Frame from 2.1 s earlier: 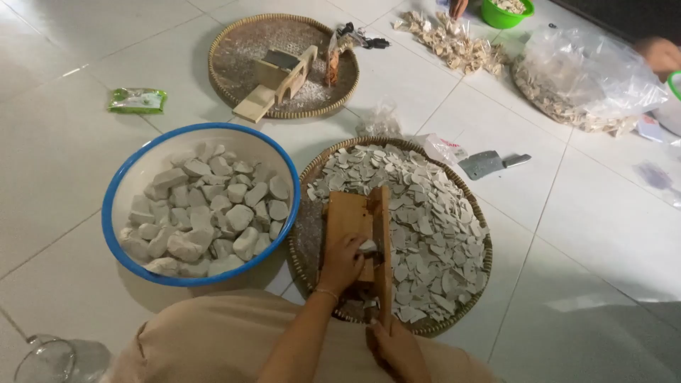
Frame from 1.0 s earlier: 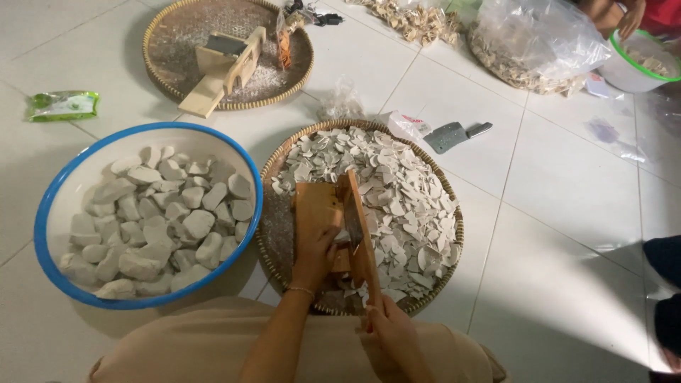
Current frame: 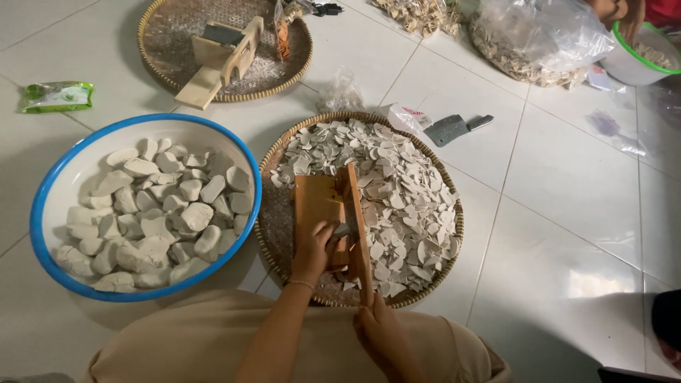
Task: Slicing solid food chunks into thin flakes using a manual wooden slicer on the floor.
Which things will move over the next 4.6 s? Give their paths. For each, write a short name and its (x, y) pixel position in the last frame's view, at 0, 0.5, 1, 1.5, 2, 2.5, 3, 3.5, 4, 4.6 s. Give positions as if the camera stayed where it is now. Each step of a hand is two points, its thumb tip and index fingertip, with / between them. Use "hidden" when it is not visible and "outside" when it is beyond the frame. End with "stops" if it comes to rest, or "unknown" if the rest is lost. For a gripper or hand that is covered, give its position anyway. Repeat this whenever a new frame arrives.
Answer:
left hand: (324, 239)/(337, 224) (331, 239)/(334, 223) (325, 239)/(331, 222) (337, 234)/(339, 223) (335, 237)/(342, 224) (338, 237)/(342, 223) (335, 239)/(335, 225) (334, 242)/(335, 225) (324, 236)/(332, 221) (342, 236)/(345, 227)
right hand: (356, 316)/(364, 317) (355, 310)/(356, 315) (353, 312)/(355, 313) (369, 310)/(363, 309) (370, 299)/(365, 306) (367, 306)/(364, 309) (361, 310)/(360, 314) (355, 312)/(356, 314) (354, 302)/(353, 300) (391, 304)/(387, 274)

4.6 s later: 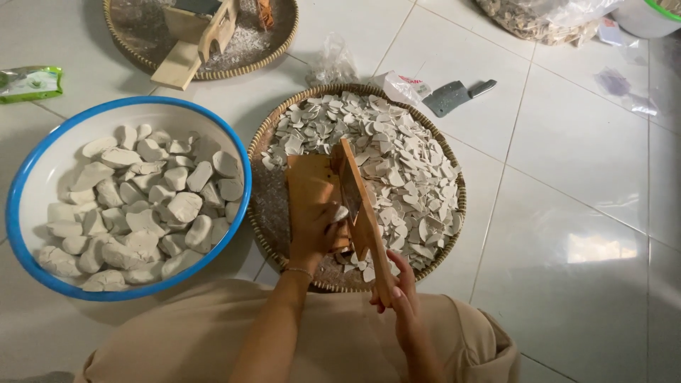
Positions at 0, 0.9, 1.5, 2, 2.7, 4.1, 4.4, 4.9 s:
left hand: (339, 217)/(341, 208) (335, 220)/(338, 205) (326, 228)/(332, 207) (329, 220)/(332, 203) (336, 225)/(334, 194) (333, 226)/(318, 201) stops
right hand: (392, 289)/(387, 256) (374, 293)/(368, 272) (361, 303)/(372, 263) (367, 285)/(358, 269) (406, 306)/(396, 255) (368, 296)/(376, 265) (369, 298)/(374, 275) (369, 284)/(368, 273)

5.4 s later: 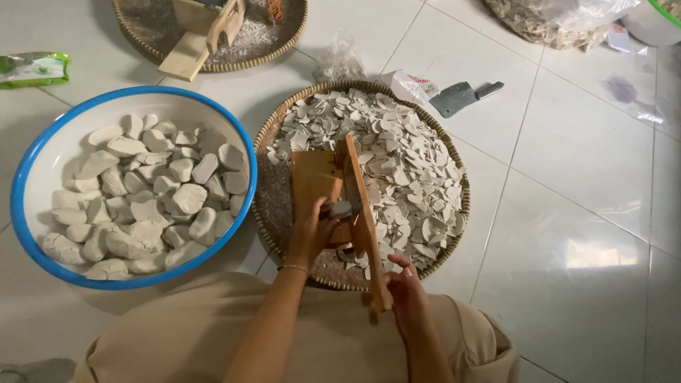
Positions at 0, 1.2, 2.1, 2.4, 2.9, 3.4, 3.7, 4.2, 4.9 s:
right hand: (402, 270)/(387, 260) (378, 288)/(405, 281) (368, 296)/(394, 261) (368, 294)/(386, 267) (382, 270)/(375, 276) (422, 269)/(402, 251) (415, 301)/(415, 251) (395, 280)/(374, 266) (376, 284)/(359, 282)

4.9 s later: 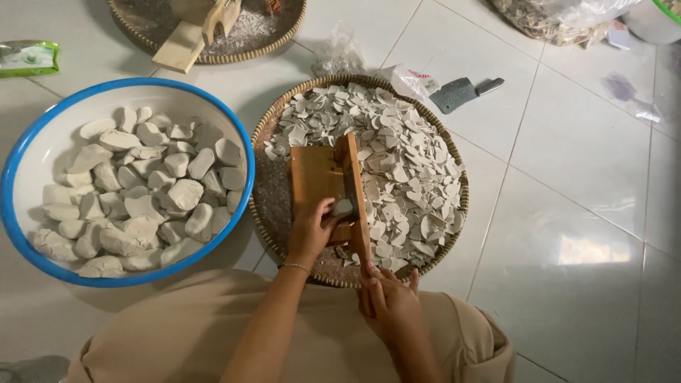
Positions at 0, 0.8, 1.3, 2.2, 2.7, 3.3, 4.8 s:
right hand: (376, 281)/(359, 279) (392, 263)/(377, 259) (423, 272)/(404, 244) (396, 280)/(376, 265) (371, 287)/(366, 275) (390, 272)/(373, 269) (392, 260)/(418, 224)

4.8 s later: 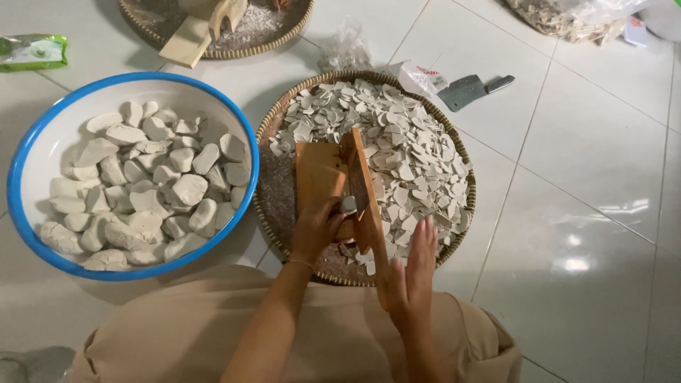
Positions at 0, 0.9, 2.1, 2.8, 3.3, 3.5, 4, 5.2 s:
right hand: (396, 261)/(423, 224) (347, 256)/(385, 227) (412, 241)/(425, 212) (381, 232)/(407, 190) (373, 235)/(393, 204) (373, 239)/(389, 208) (370, 237)/(392, 212) (404, 217)/(422, 183)

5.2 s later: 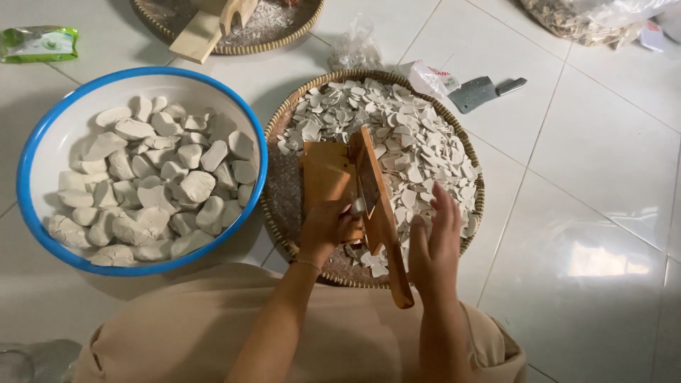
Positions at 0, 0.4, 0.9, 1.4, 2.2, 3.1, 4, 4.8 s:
right hand: (420, 220)/(439, 186) (371, 229)/(401, 196) (371, 236)/(401, 206) (367, 240)/(396, 214) (403, 234)/(419, 210) (351, 255)/(382, 212) (366, 244)/(402, 222) (389, 248)/(419, 209)

